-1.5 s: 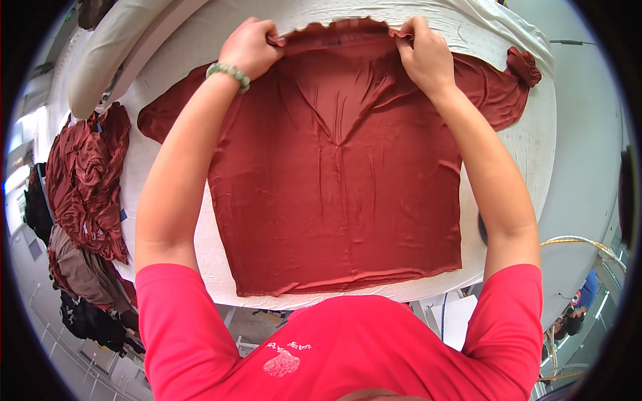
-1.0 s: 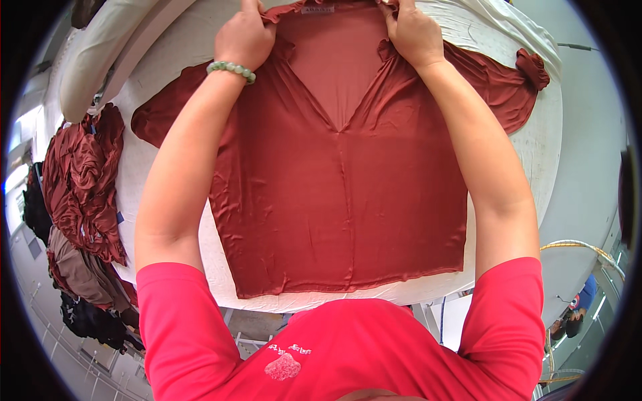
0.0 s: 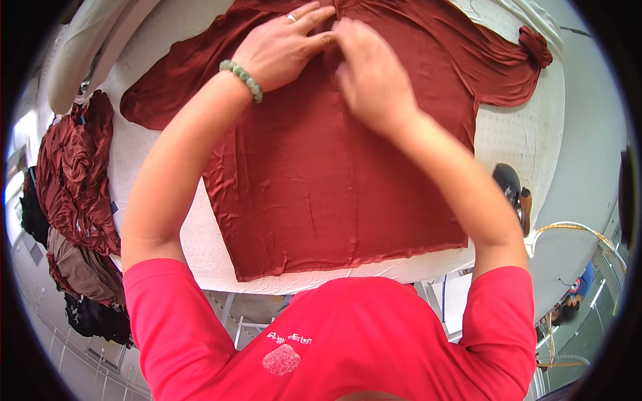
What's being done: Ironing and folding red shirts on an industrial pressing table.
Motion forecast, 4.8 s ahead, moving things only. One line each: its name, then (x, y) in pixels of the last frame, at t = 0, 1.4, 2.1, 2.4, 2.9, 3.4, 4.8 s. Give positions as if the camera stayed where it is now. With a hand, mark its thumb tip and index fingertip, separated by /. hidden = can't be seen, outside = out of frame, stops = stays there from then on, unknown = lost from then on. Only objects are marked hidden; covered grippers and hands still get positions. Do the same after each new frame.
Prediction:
dark red V-neck shirt: (347, 138) (358, 181) (360, 190) (360, 194) (355, 196) (353, 151) (355, 160)
left hand: (311, 36)/(339, 31) (346, 251)/(350, 248) (346, 252)/(350, 251) (349, 251)/(350, 249) (354, 263)/(356, 256) (312, 125)/(314, 95) (304, 244)/(309, 230)
right hand: (335, 67)/(337, 31) (468, 224)/(462, 224) (471, 225)/(469, 223) (478, 228)/(474, 226) (452, 238)/(464, 225) (374, 146)/(367, 109) (364, 261)/(356, 248)

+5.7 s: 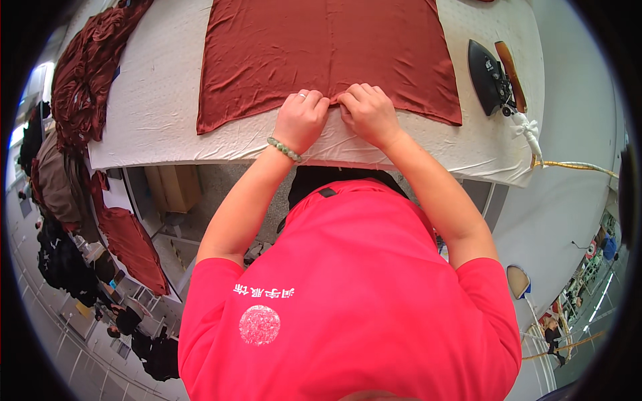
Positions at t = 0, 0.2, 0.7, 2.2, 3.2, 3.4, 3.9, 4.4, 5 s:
dark red V-neck shirt: (329, 26) (329, 27) (336, 21) (311, 10) outside (327, 0) (328, 38) (329, 25) (324, 23)
left hand: (322, 109)/(324, 104) (322, 111)/(324, 104) (320, 105)/(319, 107) (203, 93)/(192, 107) outside outside outside outside outside
right hand: (347, 108)/(344, 101) (399, 103)/(399, 96) (465, 114)/(465, 122) (303, 90)/(311, 49) (308, 102)/(316, 60) (306, 100)/(314, 60) (349, 127)/(347, 124) (330, 115)/(335, 114) (326, 113)/(330, 118)

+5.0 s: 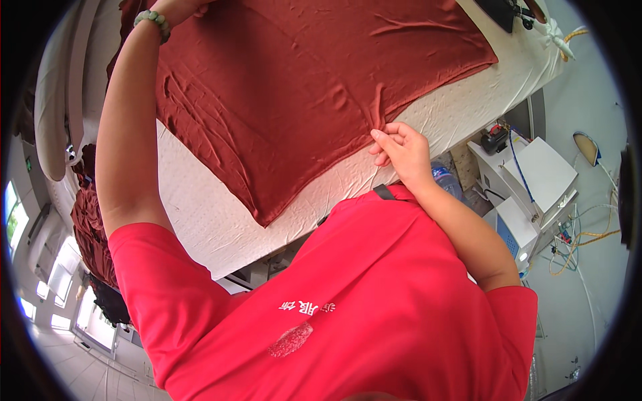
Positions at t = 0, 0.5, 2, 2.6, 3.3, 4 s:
dark red V-neck shirt: (293, 47) (290, 50) (262, 18) (251, 13) (255, 12) (250, 12)
right hand: (372, 134)/(376, 132) (376, 132)/(381, 142) outside (356, 169)/(324, 153) outside (324, 154)/(286, 125)

